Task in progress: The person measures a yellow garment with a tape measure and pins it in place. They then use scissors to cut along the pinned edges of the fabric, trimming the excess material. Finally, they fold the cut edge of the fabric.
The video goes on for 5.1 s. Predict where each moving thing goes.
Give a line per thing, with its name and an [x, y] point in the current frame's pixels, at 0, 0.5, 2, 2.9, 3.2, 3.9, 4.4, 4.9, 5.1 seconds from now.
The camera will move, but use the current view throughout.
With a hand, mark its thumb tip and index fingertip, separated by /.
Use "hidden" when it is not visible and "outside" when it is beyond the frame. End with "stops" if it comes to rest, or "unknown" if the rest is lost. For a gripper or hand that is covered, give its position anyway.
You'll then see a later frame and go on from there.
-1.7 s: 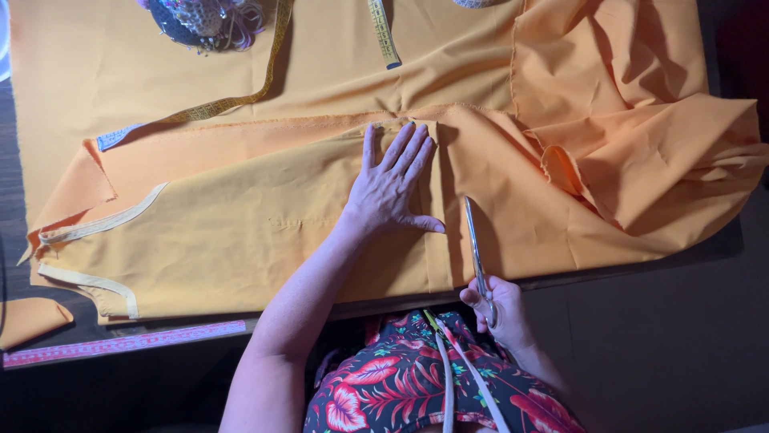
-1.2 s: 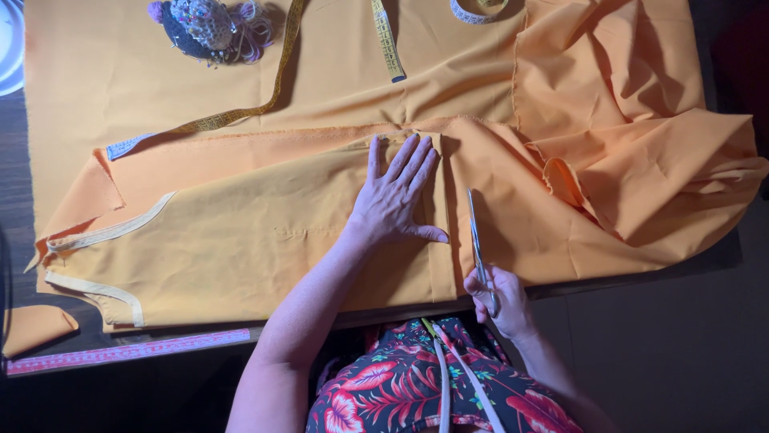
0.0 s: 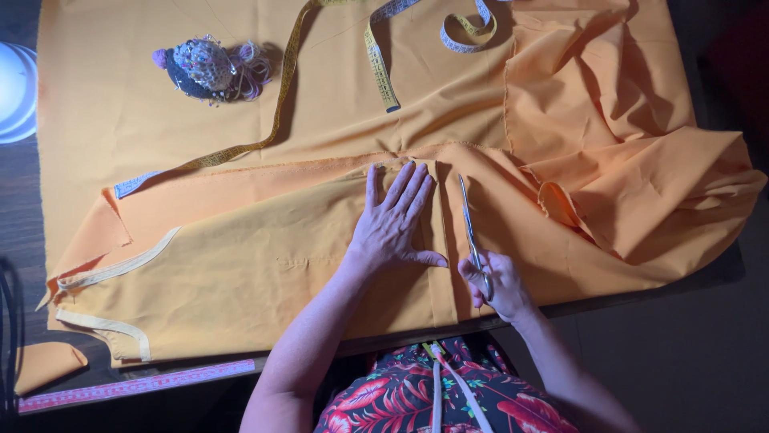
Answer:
metal scissors: [473, 247] [473, 238] [470, 229] [472, 207] [474, 208] [504, 154] [496, 146] [476, 190] [469, 187]
left hand: [448, 272]/[431, 179] [447, 272]/[431, 177] [448, 234]/[427, 178] [450, 233]/[427, 179] [449, 233]/[427, 179] [450, 235]/[427, 179] [454, 220]/[425, 179] stops
right hand: [457, 263]/[465, 277] [458, 254]/[466, 268] [455, 245]/[460, 255] [458, 219]/[465, 232] [460, 221]/[466, 231] [521, 174]/[523, 183] [521, 162]/[520, 165] [478, 210]/[476, 222] [465, 202]/[465, 218]

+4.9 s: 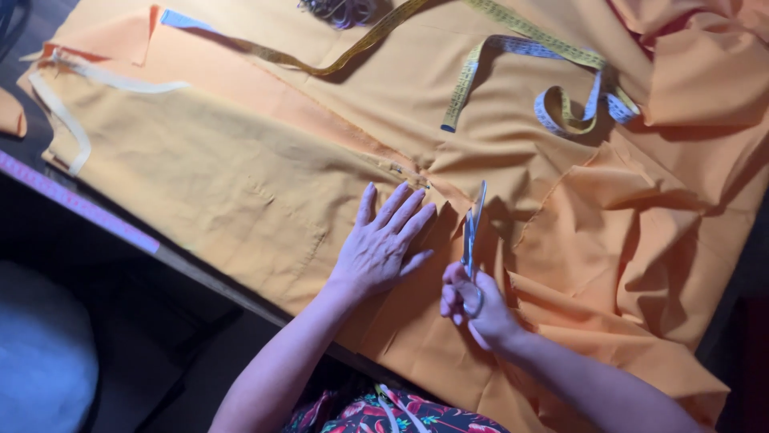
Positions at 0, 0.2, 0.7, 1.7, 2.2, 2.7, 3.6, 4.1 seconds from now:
metal scissors: [470, 250] [467, 243] [479, 238] [527, 210] [523, 213] [519, 211] [508, 204] [502, 205]
right hand: [458, 268]/[449, 277] [452, 253]/[442, 266] [465, 251]/[461, 264] [541, 242]/[537, 238] [542, 249]/[546, 243] [539, 246]/[551, 240] [531, 241]/[537, 231] [519, 242]/[525, 234]

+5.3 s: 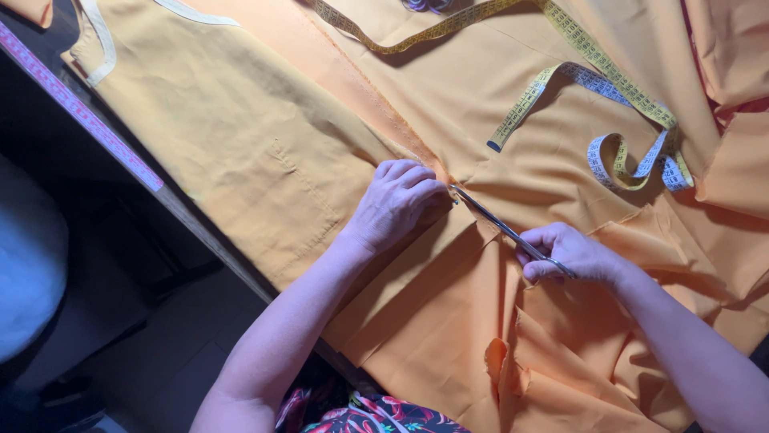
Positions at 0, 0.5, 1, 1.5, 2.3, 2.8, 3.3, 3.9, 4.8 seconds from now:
metal scissors: [513, 235] [513, 234] [503, 224] [492, 213] [481, 203] [485, 207] [487, 205] [490, 203] [472, 192]
left hand: [444, 199]/[443, 190] [440, 193]/[444, 197] [437, 190]/[446, 195] [440, 191]/[446, 194] [438, 197]/[440, 189] [412, 176]/[405, 156] [417, 172]/[408, 162] [421, 167]/[410, 138] [412, 175]/[368, 123]
right hand: [523, 280]/[526, 269] [520, 280]/[527, 270] [507, 271]/[515, 258] [499, 260]/[508, 249] [486, 246]/[500, 236] [489, 248]/[503, 241] [495, 246]/[507, 241] [497, 249]/[508, 238] [479, 236]/[489, 224]

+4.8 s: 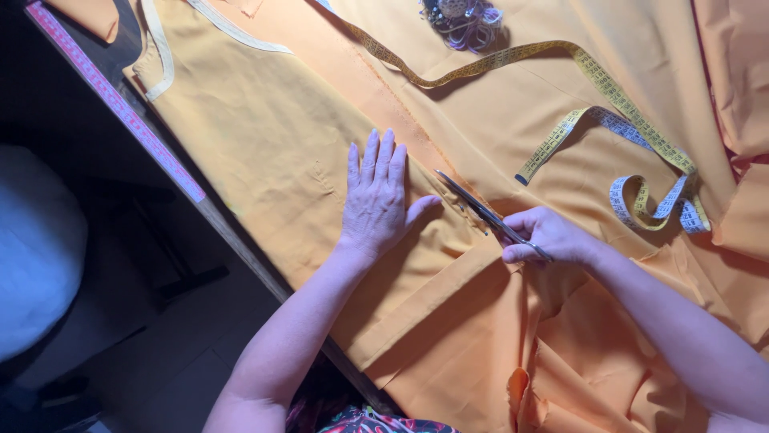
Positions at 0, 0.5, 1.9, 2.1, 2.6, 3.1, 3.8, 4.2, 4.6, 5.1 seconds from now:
metal scissors: [495, 220] [492, 215] [466, 190] [453, 178] [454, 173] [446, 166] [435, 159] [434, 155] [423, 145] [421, 141]
left hand: [440, 201]/[402, 149] [442, 202]/[397, 148] [442, 206]/[396, 152] [442, 206]/[395, 153] [442, 207]/[396, 154] [442, 205]/[397, 154] [441, 199]/[397, 159] stops
right hand: [500, 263]/[509, 252] [497, 259]/[508, 250] [468, 229]/[481, 220] [455, 216]/[462, 200] [455, 211]/[464, 197] [450, 202]/[460, 190] [436, 199]/[446, 184] [431, 195]/[444, 183] [422, 182]/[433, 172] [419, 181]/[432, 172]

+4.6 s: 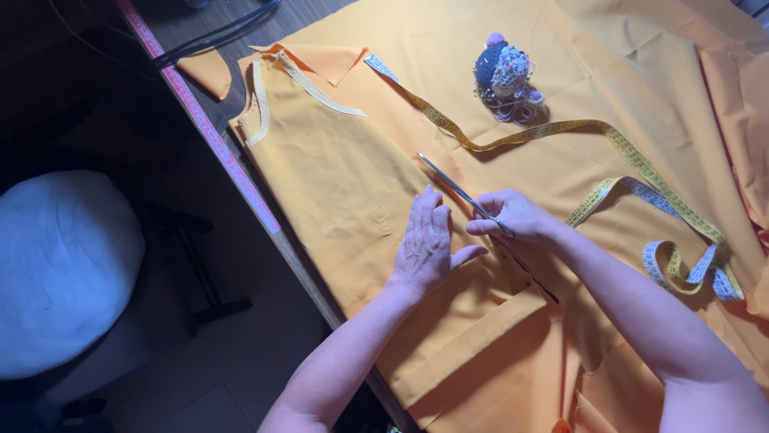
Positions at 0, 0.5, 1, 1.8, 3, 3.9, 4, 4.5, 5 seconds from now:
metal scissors: [469, 200] [467, 196] [456, 190] [450, 189] [428, 167] [420, 157] [421, 157] [447, 174] [463, 207]
left hand: [485, 251]/[449, 214] [484, 251]/[448, 216] [413, 185]/[394, 155] [386, 179]/[353, 129] [386, 182]/[358, 127] [385, 182]/[357, 128] [385, 183]/[357, 129] [385, 182]/[358, 128] [385, 181]/[370, 130]
right hand: [466, 233]/[477, 225] [464, 232]/[476, 224] [455, 224]/[467, 219] [452, 225]/[460, 218] [425, 201]/[438, 198] [420, 194]/[433, 188] [422, 195]/[435, 188] [449, 211]/[455, 201] [464, 249]/[484, 235]

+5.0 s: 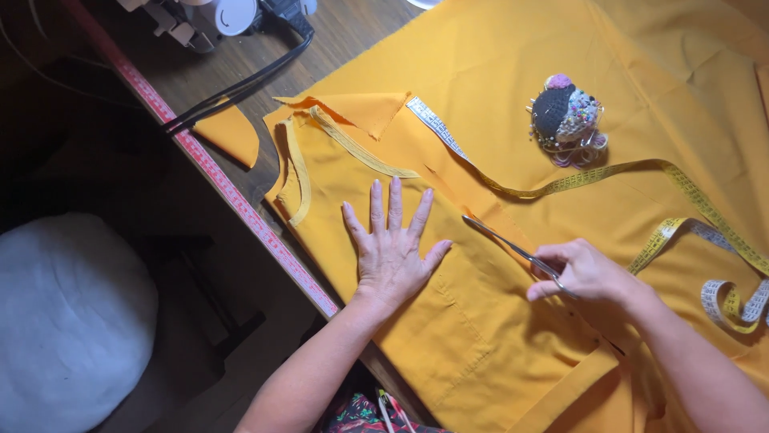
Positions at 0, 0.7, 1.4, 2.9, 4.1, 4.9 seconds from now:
metal scissors: [520, 251] [514, 241] [480, 209] [482, 188] [468, 174] [472, 181]
left hand: [450, 243]/[430, 190] [449, 245]/[430, 192] [449, 247]/[430, 195] [366, 115]/[353, 76] [415, 136]/[422, 113] [416, 137]/[423, 113]
right hand: [527, 299]/[546, 282] [520, 284]/[531, 271] [483, 249]/[491, 235] [500, 226]/[489, 214] [496, 209]/[489, 195] [495, 217]/[499, 202]

